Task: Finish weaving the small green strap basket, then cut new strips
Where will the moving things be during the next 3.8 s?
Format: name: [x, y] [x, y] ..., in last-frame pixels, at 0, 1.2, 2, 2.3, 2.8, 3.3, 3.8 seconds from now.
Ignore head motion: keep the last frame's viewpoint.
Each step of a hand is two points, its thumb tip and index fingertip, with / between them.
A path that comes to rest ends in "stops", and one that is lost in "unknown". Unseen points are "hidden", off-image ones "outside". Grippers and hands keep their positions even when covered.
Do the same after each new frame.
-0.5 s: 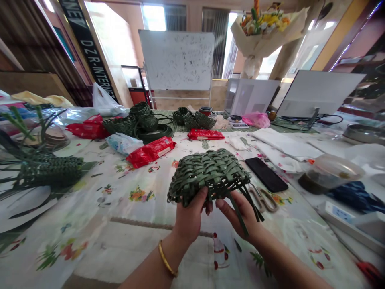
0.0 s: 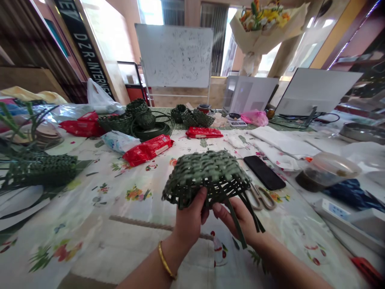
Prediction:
right hand: [215, 209]/[211, 210] [215, 206]/[208, 211] [210, 197]/[213, 213] [211, 204]/[209, 213] [214, 204]/[210, 198] [213, 207]/[207, 198] [211, 199]/[209, 211]

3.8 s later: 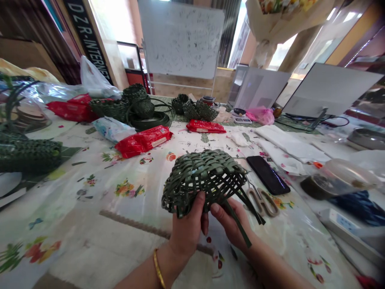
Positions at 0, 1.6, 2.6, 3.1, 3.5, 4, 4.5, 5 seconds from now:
small green woven basket: [205, 181] [222, 172] [222, 180] [215, 174] [218, 172] [219, 181] [220, 174] [214, 180]
left hand: [203, 191]/[201, 215] [206, 191]/[203, 206] [201, 196]/[191, 212] [202, 186]/[194, 201] [212, 195]/[204, 210] [215, 211]/[206, 226] [213, 202]/[208, 196] [194, 188]/[198, 169]

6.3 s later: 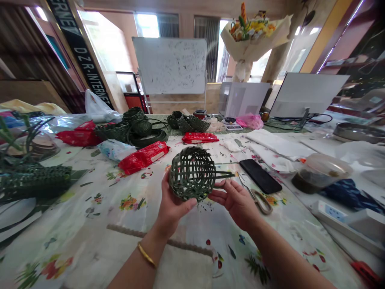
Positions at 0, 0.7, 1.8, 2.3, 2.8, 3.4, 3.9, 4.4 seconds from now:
small green woven basket: [192, 174] [183, 176] [192, 197] [191, 196] [191, 197] [193, 198] [185, 204] [180, 194]
scissors with beige handles: [257, 198] [247, 199] [209, 210] [212, 217] [211, 218] [211, 219] [226, 198] [230, 210]
left hand: [194, 197]/[175, 170] [199, 190]/[200, 178] [190, 191]/[191, 188] [191, 192]/[192, 190] [191, 193]/[193, 190] [193, 194]/[194, 191] [181, 187]/[183, 183] [177, 186]/[184, 184]
right hand: [225, 181]/[220, 186] [248, 200]/[249, 192] [203, 221]/[205, 200] [204, 224]/[204, 205] [203, 222]/[205, 206] [203, 217]/[205, 209] [215, 196]/[222, 192] [233, 222]/[218, 212]

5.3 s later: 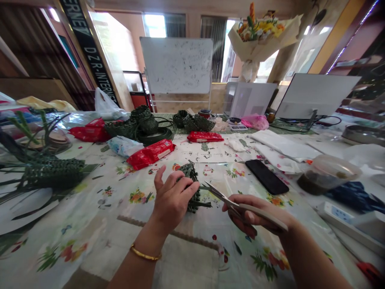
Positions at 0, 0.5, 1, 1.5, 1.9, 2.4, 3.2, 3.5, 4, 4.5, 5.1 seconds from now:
small green woven basket: [189, 188] [190, 189] [187, 181] [187, 185] [197, 188] [201, 196] [201, 199] [194, 196] [187, 198] [189, 202] [189, 204]
scissors with beige handles: [239, 206] [239, 202] [237, 188] [244, 190] stops
left hand: [191, 186]/[200, 185] [190, 184]/[198, 183] [202, 190]/[199, 190] [166, 170]/[160, 165] [187, 179]/[182, 177] [197, 186]/[191, 171] [196, 191]/[194, 173] [184, 181]/[185, 169] [186, 181]/[185, 171] [189, 185]/[189, 174] [191, 185]/[190, 174]
right hand: [246, 218]/[226, 212] [236, 209]/[225, 207] [238, 186]/[237, 182] [214, 204]/[209, 196] [218, 193]/[215, 186] [219, 195]/[220, 188] [217, 195]/[214, 192] [222, 197]/[220, 187] [220, 192]/[214, 192] [208, 197]/[213, 205] [206, 201]/[213, 208]

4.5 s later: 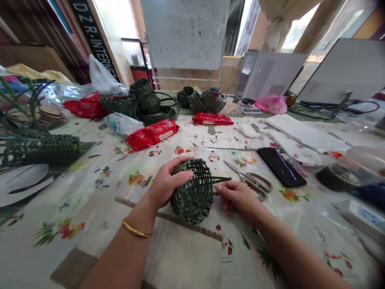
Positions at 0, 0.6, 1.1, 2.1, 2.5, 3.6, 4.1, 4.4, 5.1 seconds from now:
small green woven basket: [192, 191] [192, 193] [192, 194] [188, 192] [187, 192] [184, 195] [183, 190] [183, 189] [185, 193]
left hand: [194, 173]/[194, 160] [196, 173]/[195, 160] [197, 176]/[198, 163] [187, 181]/[193, 161] [184, 182]/[192, 164] [174, 187]/[187, 166] [170, 181]/[183, 162] [169, 178]/[182, 161] [173, 183]/[186, 163]
right hand: [214, 186]/[218, 195] [210, 190]/[219, 198] [208, 189]/[219, 193] [213, 191]/[215, 200] [211, 191]/[216, 203] [208, 198]/[212, 201] [208, 192]/[215, 198] [209, 195]/[217, 198] [208, 196]/[217, 201]

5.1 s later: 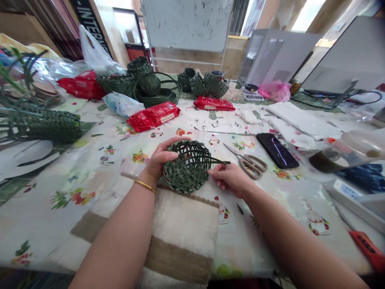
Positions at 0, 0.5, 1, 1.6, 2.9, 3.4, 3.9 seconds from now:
small green woven basket: [187, 166] [188, 166] [188, 161] [191, 161] [192, 168] stops
left hand: [177, 156]/[189, 139] [181, 157]/[192, 139] [181, 144]/[189, 135] [186, 144]/[192, 136] [191, 157]/[199, 141] [201, 155]/[205, 141] [203, 158]/[207, 143]
right hand: [208, 172]/[216, 176] [209, 175]/[214, 177] [213, 169]/[212, 170] [214, 171]/[211, 175] [212, 171]/[209, 172] [211, 173]/[208, 169] [251, 171]/[252, 170]

